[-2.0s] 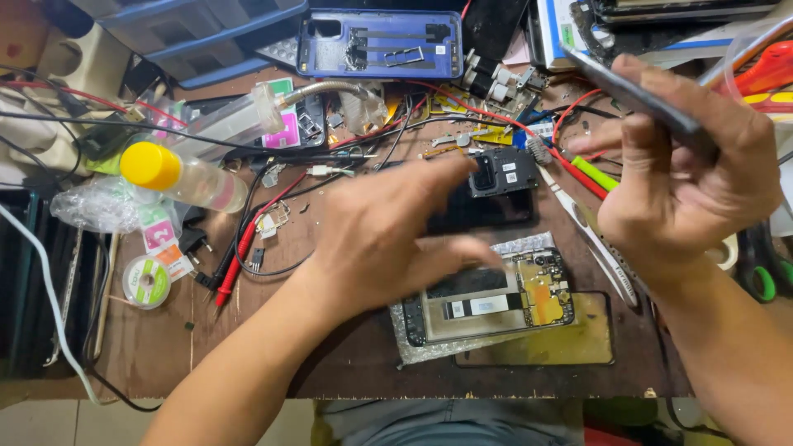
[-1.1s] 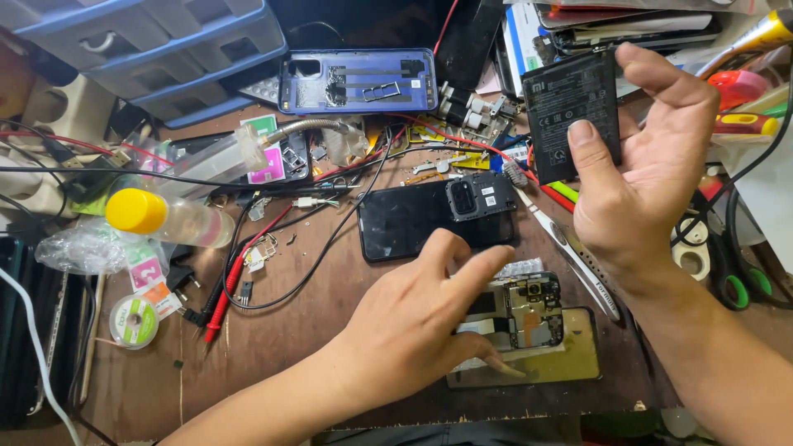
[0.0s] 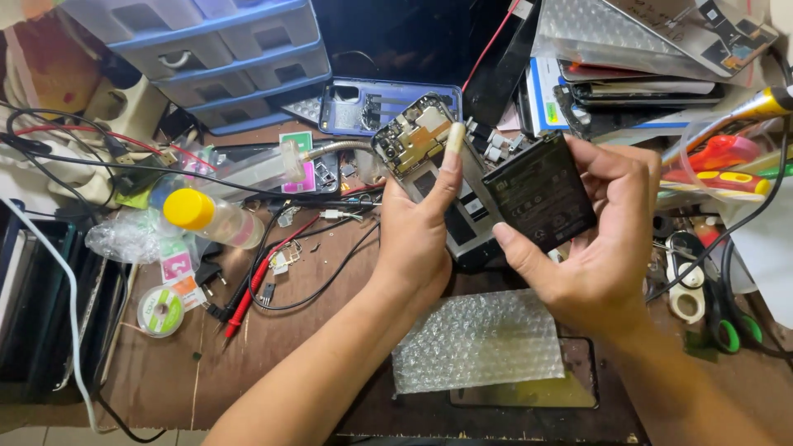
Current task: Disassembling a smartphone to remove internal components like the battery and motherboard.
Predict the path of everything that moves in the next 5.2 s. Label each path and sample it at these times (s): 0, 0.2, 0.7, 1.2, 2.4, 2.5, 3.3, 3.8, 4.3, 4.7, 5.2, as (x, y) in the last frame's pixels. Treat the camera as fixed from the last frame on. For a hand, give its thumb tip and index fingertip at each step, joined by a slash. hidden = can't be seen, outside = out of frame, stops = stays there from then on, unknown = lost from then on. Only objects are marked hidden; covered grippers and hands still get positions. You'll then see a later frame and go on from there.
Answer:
black phone battery: (540, 196) (521, 210) (489, 208) (495, 210) (488, 210) (488, 211) (483, 209) (476, 204) (481, 221) stops
opened smartphone body: (444, 181) (456, 176) (478, 186) (480, 193) (473, 198) (474, 199) (470, 195) (467, 180) (478, 198) (485, 204) (482, 205)
left hand: (456, 155)/(447, 133) (418, 162)/(445, 136) (415, 177)/(485, 142) (436, 191)/(471, 149) (459, 180)/(477, 155) (458, 179)/(478, 153) (460, 175)/(477, 157) (470, 186)/(496, 151) (505, 204)/(523, 188) (503, 213)/(517, 188) (501, 211)/(515, 189)
right hand: (504, 228)/(576, 145) (490, 238)/(549, 149) (475, 232)/(497, 182) (476, 236)/(494, 185) (525, 215)/(534, 210) (526, 215)/(534, 210) (521, 218)/(527, 209) (521, 220)/(529, 207) (534, 218)/(557, 198) (520, 215)/(531, 207) (517, 211)/(523, 204)

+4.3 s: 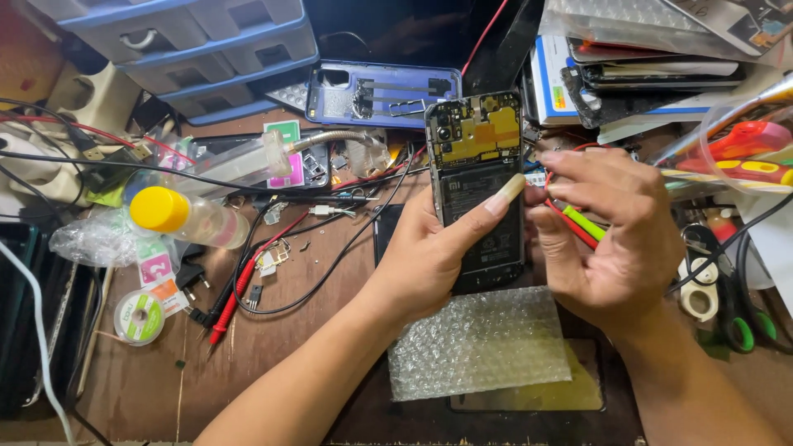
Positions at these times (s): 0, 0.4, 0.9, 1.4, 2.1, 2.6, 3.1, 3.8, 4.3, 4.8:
black phone battery: (481, 217) (486, 221) (483, 220) (480, 226) (484, 225) (401, 164) (418, 176) (432, 188) (385, 167) (344, 158)
opened smartphone body: (478, 192) (486, 199) (483, 199) (480, 204) (484, 204) (386, 139) (408, 153) (425, 166) (367, 149) (316, 137)
black motherboard cover with camera window: hidden hidden hidden hidden hidden (501, 223) (505, 225) (507, 231) (520, 211) (492, 246)
left hand: (507, 198)/(527, 180) (505, 208)/(520, 180) (502, 206)/(517, 180) (502, 207)/(517, 177) (503, 201)/(515, 178) (406, 138)/(429, 114) (427, 149)/(448, 121) (416, 152)/(445, 117) (331, 134)/(395, 106) (275, 139)/(343, 96)
right hand: (541, 214)/(567, 192) (525, 210)/(537, 202) (521, 205)/(528, 198) (515, 215)/(526, 202) (521, 216)/(518, 193) (528, 209)/(546, 169) (518, 252)/(517, 194) (514, 247)/(521, 202) (524, 231)/(543, 181) (503, 264)/(512, 206)

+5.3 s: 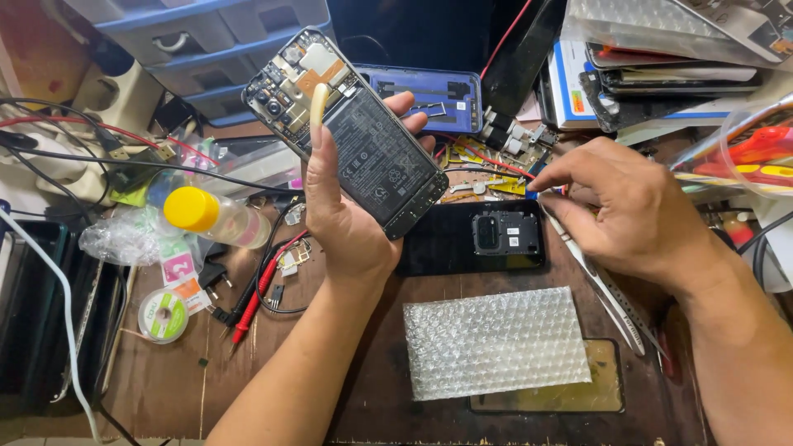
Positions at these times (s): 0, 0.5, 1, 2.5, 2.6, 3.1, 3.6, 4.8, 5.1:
black phone battery: (374, 157) (364, 159) (368, 155) (463, 208) (462, 209) (468, 204) (501, 216) (510, 206) (508, 209)
opened smartphone body: (349, 134) (338, 136) (341, 134) (462, 190) (462, 190) (466, 188) (492, 195) (501, 196) (498, 203)
small orange flex cable: (461, 197) (454, 197) (449, 197) (507, 177) (506, 181) (511, 181) (489, 206) (487, 204) (490, 199)
left hand: (319, 135)/(384, 102) (315, 141)/(328, 89) (317, 133)/(369, 101) (475, 164)/(498, 143) (471, 162)/(496, 156) (453, 152)/(470, 119) (433, 169)/(522, 151) (446, 178)/(514, 148) (446, 178)/(524, 160)
right hand: (550, 201)/(543, 190) (464, 192)/(455, 186) (453, 186)/(472, 202) (513, 184)/(537, 151) (513, 186)/(536, 152) (523, 182)/(552, 146) (503, 212)/(538, 179) (497, 209)/(543, 178) (505, 204)/(555, 172)

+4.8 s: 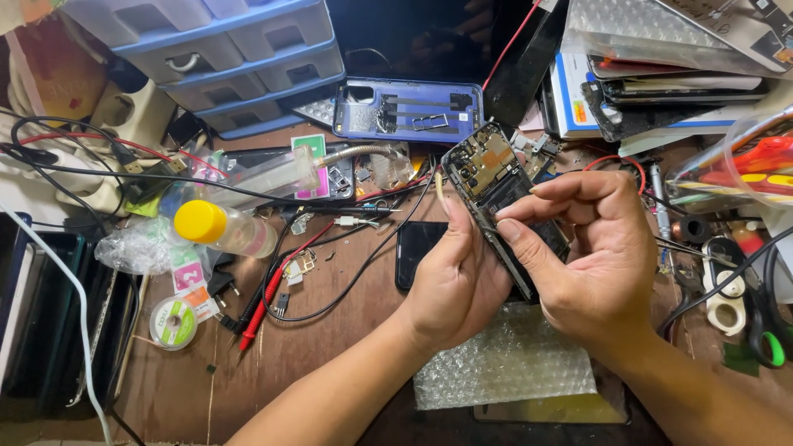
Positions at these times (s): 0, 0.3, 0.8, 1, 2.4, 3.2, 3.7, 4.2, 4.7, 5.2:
black phone battery: (518, 221) (516, 223) (513, 207) (513, 207) (517, 241) (521, 246) (514, 252) (509, 256) (518, 261) (496, 243)
opened smartphone body: (508, 211) (506, 217) (504, 210) (504, 210) (508, 219) (507, 220) (505, 221) (504, 232) (512, 238) (490, 224)
small orange flex cable: (494, 218) (497, 213) (496, 211) (497, 212) (490, 213) hidden hidden (485, 226) (491, 233) (465, 216)
left hand: (453, 193)/(522, 162) (453, 192)/(531, 174) (469, 206)/(521, 175) (477, 211)/(527, 181) (469, 206)/(525, 183) (474, 214)/(520, 194) (468, 209)/(521, 199) (440, 198)/(522, 187) (456, 204)/(531, 188) (421, 187)/(504, 178)
right hand: (504, 225)/(550, 194) (512, 220)/(563, 189) (510, 220)/(562, 191) (511, 220)/(559, 191) (510, 223)/(526, 211) (506, 233)/(518, 224) (501, 245)/(501, 229) (523, 231)/(537, 216) (508, 255)/(506, 232) (512, 233)/(524, 216)

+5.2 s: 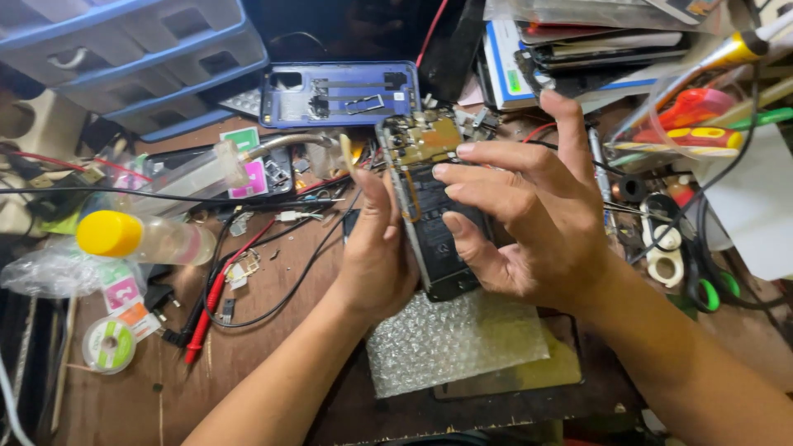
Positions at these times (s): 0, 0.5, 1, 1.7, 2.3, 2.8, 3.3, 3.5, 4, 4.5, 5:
black phone battery: (444, 223) (420, 204) (399, 204) (369, 190) (379, 190) (465, 240) (484, 264) (488, 272) (489, 274) (486, 274) (481, 274)
opened smartphone body: (436, 204) (411, 185) (388, 182) (355, 172) (366, 173) (462, 221) (483, 247) (488, 253) (489, 255) (487, 254) (482, 254)
black motherboard cover with camera window: hidden (469, 235) (469, 235) (469, 235) (480, 226) (541, 198) (537, 177) (509, 197) (502, 198) stops
small orange flex cable: (410, 198) (379, 186) (360, 188) (325, 184) (334, 180) (430, 214) (456, 235) (466, 242) (468, 248) (464, 251) hidden
left hand: (360, 173)/(447, 156) (336, 165)/(428, 134) (315, 170)/(409, 136) (277, 170)/(378, 128) (283, 162)/(389, 133) (385, 170)/(488, 168) (427, 195)/(514, 202) (444, 202)/(504, 183) (449, 210)/(479, 176) (455, 203)/(469, 167) (450, 197)/(479, 219)
right hand: (451, 212)/(461, 192) (517, 175)/(522, 168) (534, 183)/(542, 176) (486, 270)/(483, 219) (490, 249)/(490, 216) (561, 230)/(554, 190) (551, 203)/(549, 170) (526, 226)/(518, 194) (516, 224)/(509, 196) (519, 220)/(506, 198) (513, 229)/(494, 202)

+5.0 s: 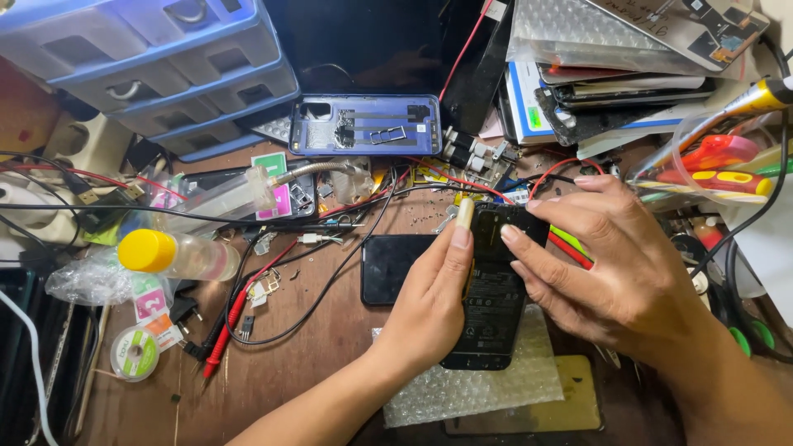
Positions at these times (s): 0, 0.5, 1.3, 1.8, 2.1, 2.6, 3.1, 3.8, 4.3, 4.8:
black phone battery: (491, 307) (492, 318) (492, 333) (486, 347) (483, 332) (488, 331) (491, 347) (441, 290) (461, 312) (468, 325)
opened smartphone body: (493, 287) (495, 295) (497, 312) (489, 329) (486, 314) (492, 311) (492, 329) (439, 273) (460, 295) (468, 306)
black motherboard cover with camera window: (509, 233) (517, 237) (515, 250) (500, 262) (499, 250) (505, 252) (494, 266) (434, 208) (460, 230) (472, 246)
small orange flex cable: hidden hidden (470, 293) (465, 287) (461, 284) (462, 300) (462, 320) (406, 271) (428, 292) (439, 304)
green-handled screwdriver: (569, 240) (569, 240) (569, 240) (569, 240) (569, 240) (569, 240) (569, 240) (569, 240) (560, 235) (570, 200)
left hand: (463, 230)/(491, 252) (469, 233)/(482, 268) (475, 235)/(501, 215) (479, 233)/(508, 241) (450, 212)/(473, 182) (494, 237)/(473, 268) (506, 253)/(507, 256) (435, 192)/(378, 223) (470, 227)/(475, 216) (481, 241)/(486, 220)
right hand: (524, 265)/(506, 237) (538, 274)/(518, 243) (535, 238)/(536, 231) (521, 247)/(522, 244) (523, 234)/(526, 235) (529, 238)/(532, 230) (521, 245)/(509, 237) (567, 218)/(573, 210) (559, 239)/(573, 223) (579, 210)/(592, 190)

